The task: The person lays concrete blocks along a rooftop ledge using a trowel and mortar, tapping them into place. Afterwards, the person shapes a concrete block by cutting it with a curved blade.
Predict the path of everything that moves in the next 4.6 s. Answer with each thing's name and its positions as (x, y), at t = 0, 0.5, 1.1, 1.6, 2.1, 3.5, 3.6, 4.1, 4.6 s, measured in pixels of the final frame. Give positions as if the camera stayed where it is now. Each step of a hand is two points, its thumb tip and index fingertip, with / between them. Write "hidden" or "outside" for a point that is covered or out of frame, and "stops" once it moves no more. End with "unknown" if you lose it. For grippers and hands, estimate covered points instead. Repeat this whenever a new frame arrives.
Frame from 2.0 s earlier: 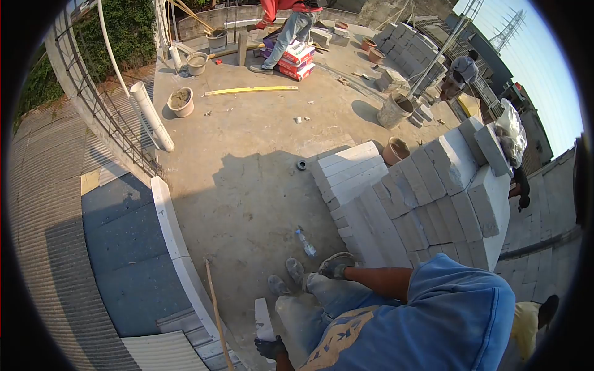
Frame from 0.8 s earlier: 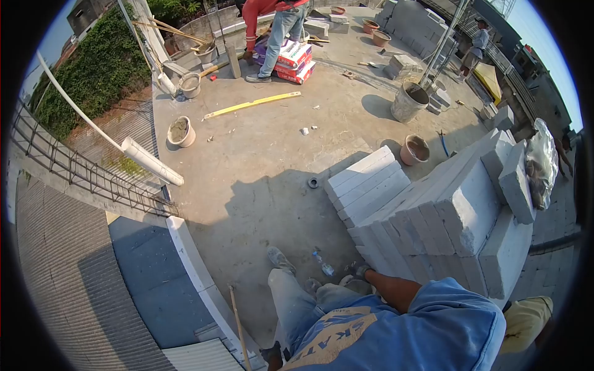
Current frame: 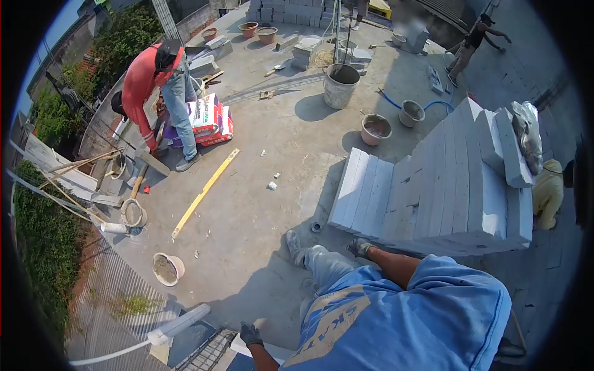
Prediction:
left hand: (247, 319)/(249, 317) (225, 245)/(227, 244) (207, 131)/(208, 136) (232, 107)/(230, 107) (260, 90)/(258, 93) (324, 64)/(326, 65) (326, 64)/(327, 65) (359, 59)/(358, 60) (414, 45)/(415, 48)
right hand: (349, 252)/(350, 249) (323, 197)/(327, 208) (309, 155)/(311, 162) (317, 132)/(320, 134) (357, 88)/(355, 93) (363, 114)/(358, 117) (379, 120)/(375, 123) (397, 108)/(392, 111) (402, 111)/(395, 113)

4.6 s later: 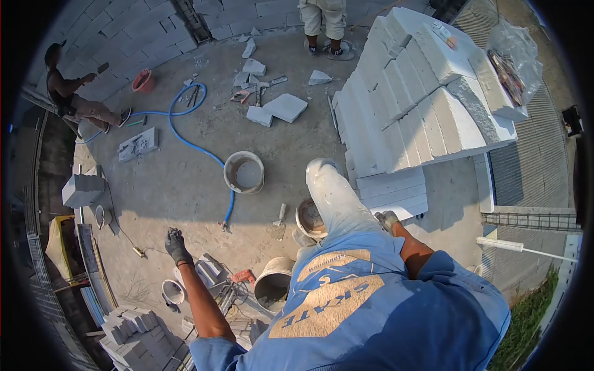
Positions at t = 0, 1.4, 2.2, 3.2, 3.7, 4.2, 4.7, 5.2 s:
curved metal blade: (343, 57) (343, 57) (343, 57) (358, 38) (430, 63) (467, 92) (479, 112) (475, 109)
left hand: (173, 232)/(173, 226) (275, 43)/(275, 49) (359, 20)/(360, 23) (367, 37)/(366, 37) (429, 33)/(429, 35) (462, 49)/(462, 52) (487, 85)/(486, 86) (486, 108)/(486, 107)
right hand: (373, 215)/(378, 222) (342, 47)/(339, 51) (375, 38)/(372, 41) (372, 37)/(369, 41) (428, 35)/(424, 34) (469, 67)/(467, 64) (487, 89)/(483, 85) (486, 105)/(484, 107)

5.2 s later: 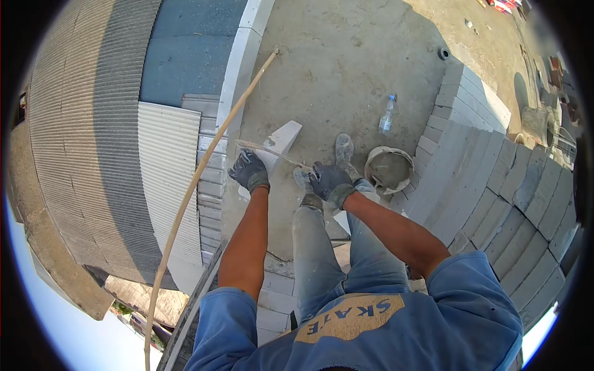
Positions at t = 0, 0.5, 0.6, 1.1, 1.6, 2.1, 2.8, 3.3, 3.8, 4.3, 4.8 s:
curved metal blade: (274, 153) (271, 136) (266, 135) (270, 137) (263, 122) (249, 130) (248, 128) (254, 128) (255, 130) (266, 124) (265, 126)
right hand: (309, 176)/(317, 173) (301, 159)/(309, 154) (298, 157)/(305, 152) (297, 157)/(303, 153) (292, 148)/(296, 145) stops

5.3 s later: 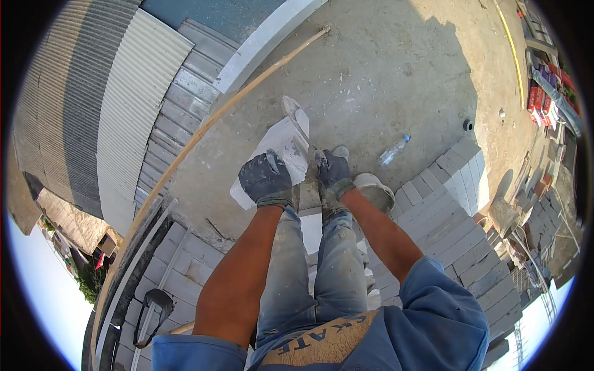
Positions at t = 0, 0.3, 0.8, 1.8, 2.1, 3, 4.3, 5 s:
white concrete block: (277, 147) (282, 146) (292, 153) (286, 150) (282, 149) (284, 147) (291, 148) (290, 147)
right hand: (319, 161)/(321, 158) (318, 156)/(321, 154) (322, 156)/(322, 155) (318, 157)/(323, 155) (320, 152)/(323, 151) (317, 151)/(320, 151) (318, 148)/(321, 148) (323, 157)/(324, 153)

